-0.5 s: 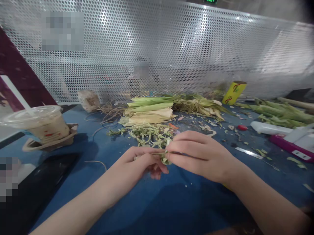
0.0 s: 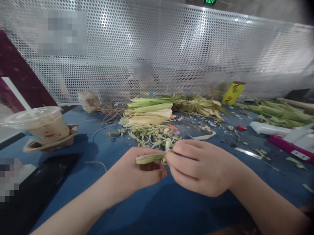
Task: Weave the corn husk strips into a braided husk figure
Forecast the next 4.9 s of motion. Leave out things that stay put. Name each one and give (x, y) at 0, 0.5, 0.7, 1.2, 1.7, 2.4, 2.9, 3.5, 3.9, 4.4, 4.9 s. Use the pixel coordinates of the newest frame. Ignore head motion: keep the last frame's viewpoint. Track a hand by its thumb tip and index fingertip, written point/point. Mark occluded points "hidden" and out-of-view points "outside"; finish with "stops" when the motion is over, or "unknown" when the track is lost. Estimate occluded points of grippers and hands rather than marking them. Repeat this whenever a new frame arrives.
pale green braided corn husk figure: (161, 157) (163, 157) (164, 156) (165, 153) (172, 148) (169, 147) (169, 147) (170, 140) (168, 142) (163, 147) (166, 150)
left hand: (168, 173)/(167, 173) (173, 177)/(172, 180) (170, 176)/(172, 177) (158, 171)/(165, 175) (160, 157)/(160, 126) (157, 149)/(149, 125) (159, 152)/(149, 120) (148, 145)/(142, 115) (156, 149)/(157, 154) (164, 151)/(164, 144) (166, 151)/(168, 141)
right hand: (175, 171)/(172, 172) (174, 160)/(172, 169) (170, 160)/(167, 165) (165, 161)/(160, 150) (166, 155)/(166, 146) (167, 153)/(170, 146) (162, 165)/(166, 146) (169, 141)/(167, 138) (166, 146)/(165, 146) (164, 145)/(160, 153) (166, 146)/(165, 146)

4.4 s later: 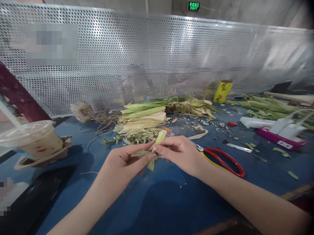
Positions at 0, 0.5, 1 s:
left hand: (154, 155)/(155, 148) (156, 155)/(158, 145) (155, 157)/(158, 157)
right hand: (154, 149)/(152, 157) (155, 150)/(155, 150) (158, 147)/(156, 142)

